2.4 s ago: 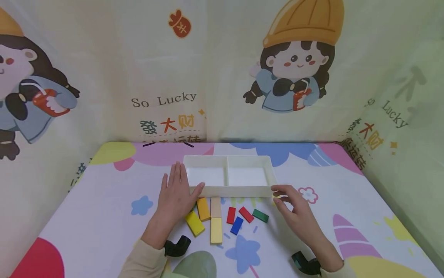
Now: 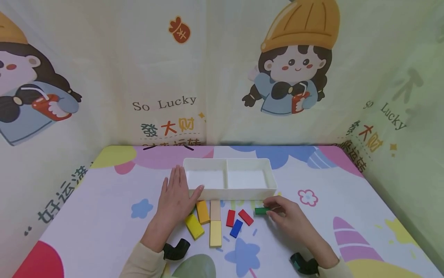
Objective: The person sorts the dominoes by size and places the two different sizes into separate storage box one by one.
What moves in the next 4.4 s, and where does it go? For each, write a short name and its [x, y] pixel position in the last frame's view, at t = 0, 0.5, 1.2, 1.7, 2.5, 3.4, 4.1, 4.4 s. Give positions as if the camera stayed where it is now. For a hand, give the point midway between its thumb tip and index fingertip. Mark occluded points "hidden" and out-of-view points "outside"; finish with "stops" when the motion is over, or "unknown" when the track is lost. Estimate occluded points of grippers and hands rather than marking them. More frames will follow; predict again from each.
small green domino: [262, 211] [262, 211] [264, 195] [258, 182] [247, 172] [239, 169] [235, 169] [238, 176]
right hand: [266, 211] [265, 211] [267, 196] [262, 181] [249, 170] [241, 167] stops

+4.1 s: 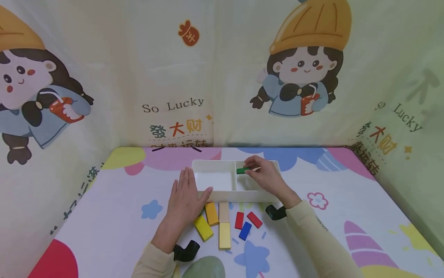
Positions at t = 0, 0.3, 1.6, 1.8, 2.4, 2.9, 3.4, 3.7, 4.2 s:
right hand: [245, 168] [246, 170] [260, 184] [261, 190] [265, 205] [261, 214] [257, 219] stops

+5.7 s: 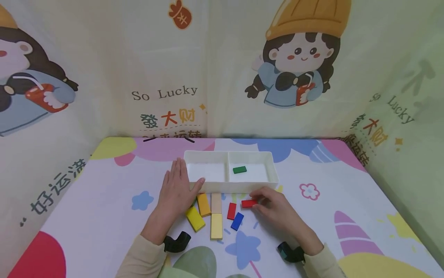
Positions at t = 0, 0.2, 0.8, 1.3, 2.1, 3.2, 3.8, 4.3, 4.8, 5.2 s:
small red domino: [249, 204] [249, 202] [250, 191] [249, 176] [244, 172] [239, 177] stops
right hand: [251, 205] [253, 202] [253, 193] [252, 176] [246, 171] [243, 170] [249, 174] [250, 178] [244, 176] [236, 182]

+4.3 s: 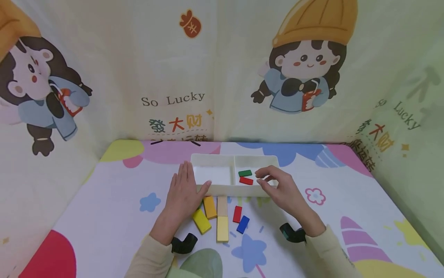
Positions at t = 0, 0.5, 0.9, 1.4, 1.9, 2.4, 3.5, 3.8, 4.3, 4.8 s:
right hand: [257, 181] [251, 179] [243, 186] [241, 188] [240, 186] [248, 181] [253, 210] [250, 213] [246, 217] [243, 223]

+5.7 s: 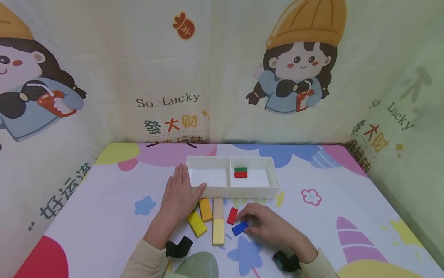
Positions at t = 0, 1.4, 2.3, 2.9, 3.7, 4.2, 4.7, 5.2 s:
small blue domino: [240, 229] [245, 211] [249, 189] [248, 180] [242, 176] [241, 176] [244, 182] [244, 182]
right hand: [241, 229] [247, 212] [251, 191] [249, 181] [243, 176] [242, 175] [243, 174] [251, 181]

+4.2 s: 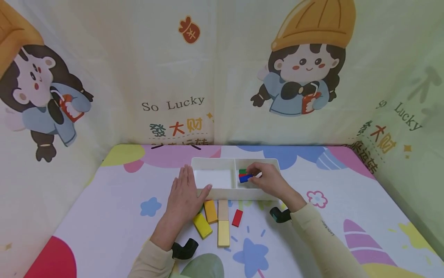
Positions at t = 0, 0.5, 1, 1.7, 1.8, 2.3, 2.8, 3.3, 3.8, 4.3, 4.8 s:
small red domino: [237, 218] [237, 218] [237, 218] [237, 218] [237, 218] [237, 218] [239, 219] [241, 220] [242, 220] [245, 213] [247, 208]
right hand: [248, 177] [249, 176] [258, 184] [249, 207] [247, 209] [242, 215] [238, 221] [241, 224] [242, 222] [246, 216] [251, 209]

